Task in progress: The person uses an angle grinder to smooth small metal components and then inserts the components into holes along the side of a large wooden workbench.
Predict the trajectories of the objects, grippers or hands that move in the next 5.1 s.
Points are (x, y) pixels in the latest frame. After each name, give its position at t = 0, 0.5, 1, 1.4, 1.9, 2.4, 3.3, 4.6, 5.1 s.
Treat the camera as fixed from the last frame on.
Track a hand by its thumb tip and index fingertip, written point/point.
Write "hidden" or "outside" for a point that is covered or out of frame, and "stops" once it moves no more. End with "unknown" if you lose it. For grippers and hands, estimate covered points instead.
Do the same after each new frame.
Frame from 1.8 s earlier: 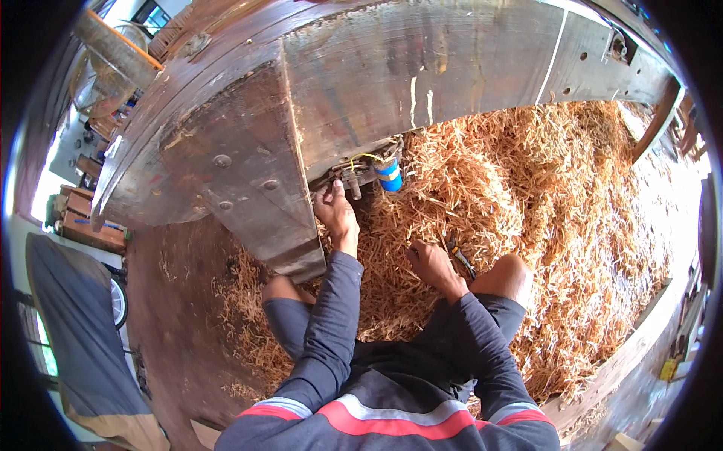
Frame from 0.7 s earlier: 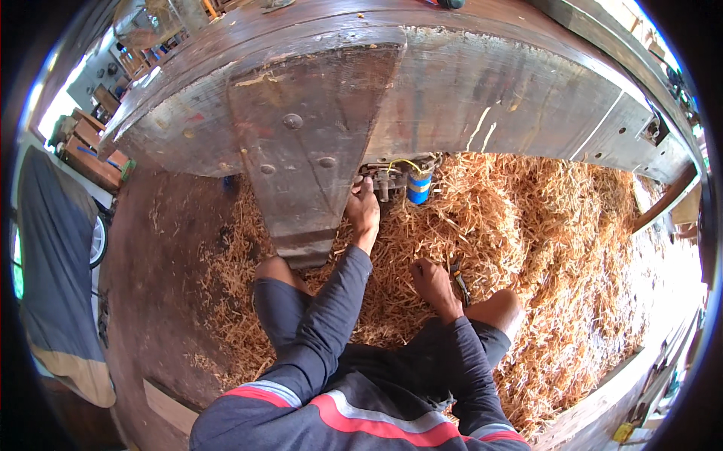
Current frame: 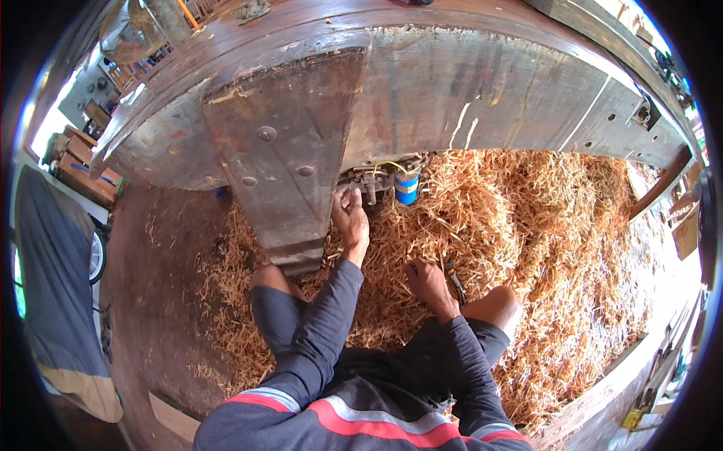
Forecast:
pliers with yellow and black handles: (452, 275) (452, 275) (452, 275) (452, 275) (452, 275) (447, 277) (424, 275) (393, 271) (393, 208)
left hand: (354, 188)/(355, 190) (350, 199)/(350, 198) (349, 197)/(344, 198) (350, 181)/(353, 188) (350, 186)/(346, 186) (358, 180)/(355, 184) (371, 213)/(368, 215) (386, 227)/(393, 233) (392, 212)/(397, 213)
right hand: (408, 267)/(413, 269) (407, 270)/(412, 271) (404, 271)/(409, 269) (404, 269)/(412, 271) (413, 273)/(422, 277) (451, 303)/(470, 287) (415, 299)/(413, 293) (399, 313)/(395, 295) (388, 236)/(399, 230)

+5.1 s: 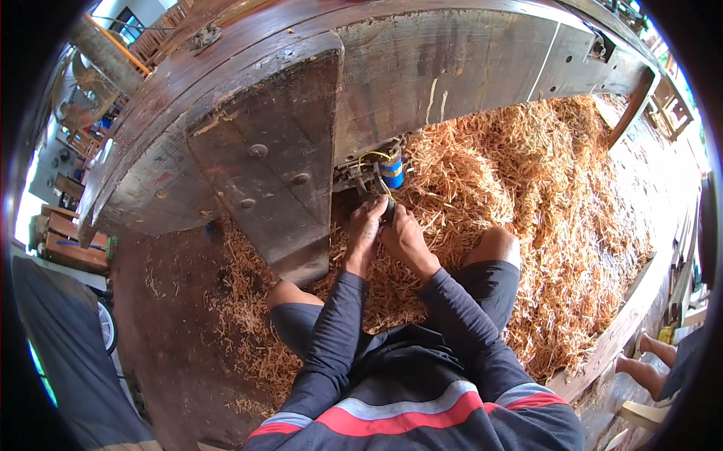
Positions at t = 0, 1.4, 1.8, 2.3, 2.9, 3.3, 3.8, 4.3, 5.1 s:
pliers with yellow and black handles: (384, 195) (392, 212) (386, 204) (385, 200) (384, 196) (392, 198) (384, 196) stops
left hand: (383, 199)/(388, 199) (381, 195)/(394, 199) (380, 194)/(386, 192) (376, 189)/(382, 186) (377, 194)/(383, 196) (387, 200)/(394, 201) (378, 199)/(386, 192) (379, 193)/(384, 196) (380, 192)/(389, 189)
right hand: (385, 223)/(394, 214) (403, 207)/(389, 209) (385, 228)/(403, 199) (399, 211)/(383, 211) (385, 225)/(375, 221) (396, 238)/(390, 218) (389, 224)/(403, 197) (411, 213)/(383, 203) (388, 228)/(405, 195)

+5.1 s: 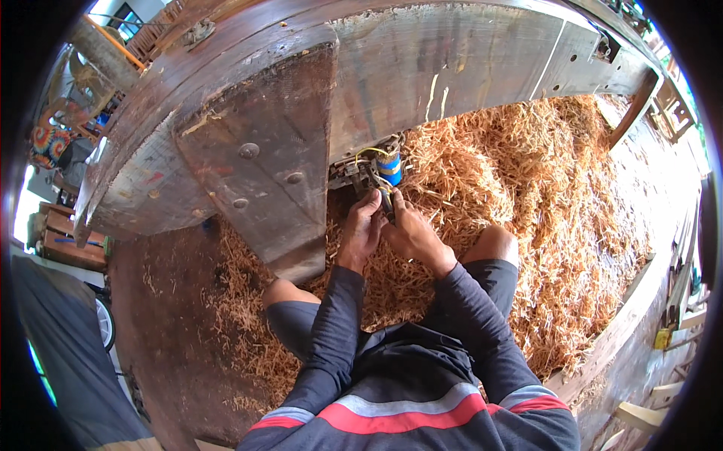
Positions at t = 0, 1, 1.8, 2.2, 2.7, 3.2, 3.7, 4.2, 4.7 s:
right hand: (385, 227)/(403, 193) (386, 240)/(387, 211) (378, 225)/(396, 191) (402, 217)/(374, 201) (385, 226)/(399, 190) (378, 220)/(395, 187) (383, 233)/(374, 214) (383, 228)/(396, 193) (383, 226)/(373, 215)

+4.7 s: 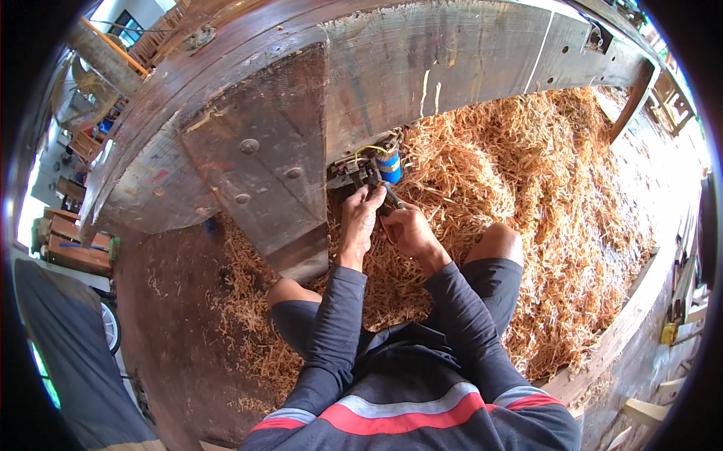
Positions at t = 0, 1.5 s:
pliers with yellow and black handles: (383, 191) (349, 203)
left hand: (382, 185)/(386, 185) (326, 237)/(341, 222)
right hand: (384, 223)/(375, 212) (368, 227)/(343, 206)

